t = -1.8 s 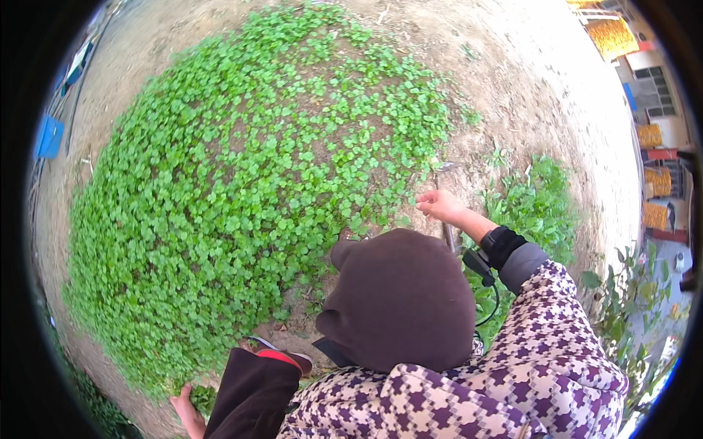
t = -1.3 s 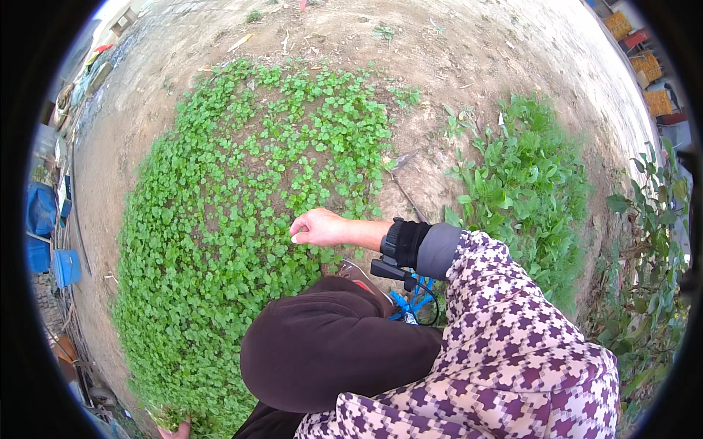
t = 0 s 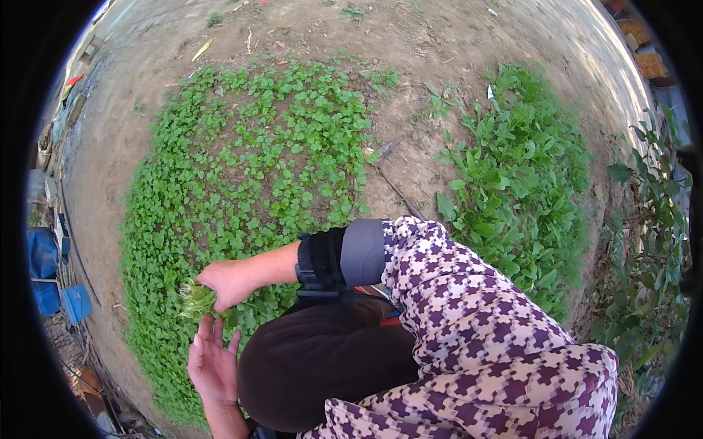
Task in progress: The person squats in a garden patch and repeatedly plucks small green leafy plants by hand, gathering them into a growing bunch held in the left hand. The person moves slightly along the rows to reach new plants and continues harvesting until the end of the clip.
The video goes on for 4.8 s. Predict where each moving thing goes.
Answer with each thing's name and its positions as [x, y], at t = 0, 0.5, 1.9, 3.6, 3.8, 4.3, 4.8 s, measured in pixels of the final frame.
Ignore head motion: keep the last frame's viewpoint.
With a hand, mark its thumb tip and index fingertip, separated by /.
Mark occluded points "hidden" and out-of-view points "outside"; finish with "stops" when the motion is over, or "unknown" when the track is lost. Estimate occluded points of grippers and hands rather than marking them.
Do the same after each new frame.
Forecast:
bunch of leafy greens: [198, 299] [471, 117] [481, 128] hidden hidden hidden hidden
small hand sickle: [392, 185] [392, 185] [392, 185] [383, 167] [302, 214] [265, 267] [266, 268]
left hand: [189, 339]/[201, 311] [148, 385]/[153, 363] [210, 339]/[210, 331] [300, 294]/[278, 280] [306, 301]/[292, 295] [296, 289]/[279, 287] [298, 293]/[282, 292]
right hand: [222, 312]/[209, 295] [464, 132]/[472, 125] [477, 150]/[501, 134] [410, 179]/[413, 180] [360, 210]/[353, 203] [313, 253]/[300, 248] [315, 255]/[301, 249]

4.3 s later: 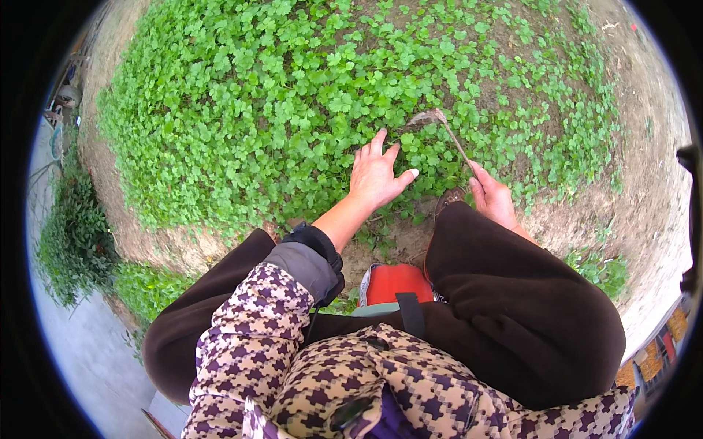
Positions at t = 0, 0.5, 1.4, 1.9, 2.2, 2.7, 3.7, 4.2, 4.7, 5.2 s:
small hand sickle: [457, 143] [452, 142] [444, 144] [440, 141] [438, 142] [437, 142] [480, 148] [498, 131] [488, 122] [463, 147]
small green sprigs: hidden hidden hidden hidden hidden hidden [387, 160] [410, 168] [448, 180] [446, 198]
left hand: [412, 173]/[393, 145] [406, 176]/[387, 151] [407, 177]/[384, 157] [407, 176]/[384, 156] [409, 178]/[386, 158] [410, 176]/[386, 158] [382, 162]/[380, 155] [396, 161]/[400, 151] [441, 185]/[443, 174] [446, 208]/[442, 215]
right hand: [471, 180]/[470, 161] [467, 180]/[465, 161] [462, 183]/[461, 165] [458, 178]/[458, 160] [458, 178]/[455, 159] [458, 178]/[455, 159] [486, 185]/[488, 167] [473, 172]/[484, 170] [459, 181]/[475, 171] [459, 198]/[469, 195]

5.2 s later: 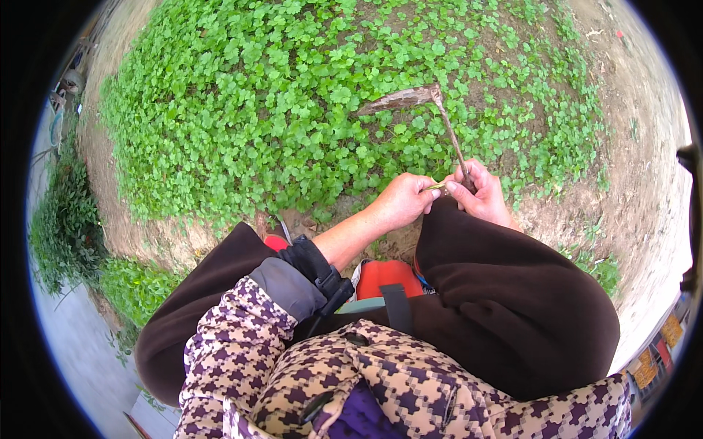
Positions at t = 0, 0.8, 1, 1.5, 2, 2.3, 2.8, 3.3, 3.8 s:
small hand sickle: [451, 134] [468, 146] [470, 143] [455, 144] [455, 144] [456, 146] [455, 147] [470, 146] [486, 118]
small green sprigs: [436, 187] [413, 183] [409, 183] [385, 143] [386, 147] [387, 148] [388, 149] [386, 147] [449, 166]
left hand: [436, 197]/[433, 204] [411, 186]/[406, 182] [408, 186]/[401, 185] [387, 143]/[387, 139] [387, 154]/[384, 152] [390, 156]/[384, 156] [390, 156]/[384, 158] [390, 152]/[383, 155] [441, 176]/[441, 170]
right hand: [449, 185]/[458, 182] [478, 187]/[476, 177] [477, 183]/[475, 173] [464, 180]/[461, 171] [463, 182]/[461, 173] [462, 182]/[460, 174] [461, 183]/[459, 175] [473, 183]/[471, 177] [469, 156]/[475, 151]

